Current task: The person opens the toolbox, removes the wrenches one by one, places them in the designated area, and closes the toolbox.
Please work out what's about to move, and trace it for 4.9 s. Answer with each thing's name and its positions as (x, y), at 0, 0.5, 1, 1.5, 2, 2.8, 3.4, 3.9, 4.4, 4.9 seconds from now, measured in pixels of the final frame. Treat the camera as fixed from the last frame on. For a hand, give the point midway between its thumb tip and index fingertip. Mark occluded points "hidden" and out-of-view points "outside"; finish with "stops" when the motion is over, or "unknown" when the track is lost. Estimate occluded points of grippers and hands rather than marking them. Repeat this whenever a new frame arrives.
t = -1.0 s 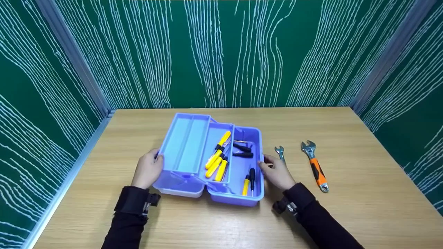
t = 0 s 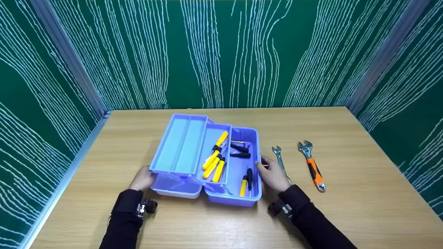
purple toolbox with white lid: (208, 161) (208, 161) (209, 160) (215, 157) (222, 156) (228, 156) (233, 158) stops

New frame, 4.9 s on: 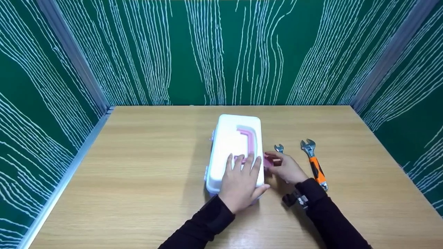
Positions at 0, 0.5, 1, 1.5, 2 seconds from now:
right hand: (275, 158) (283, 150) (274, 148) (272, 151) (272, 152)

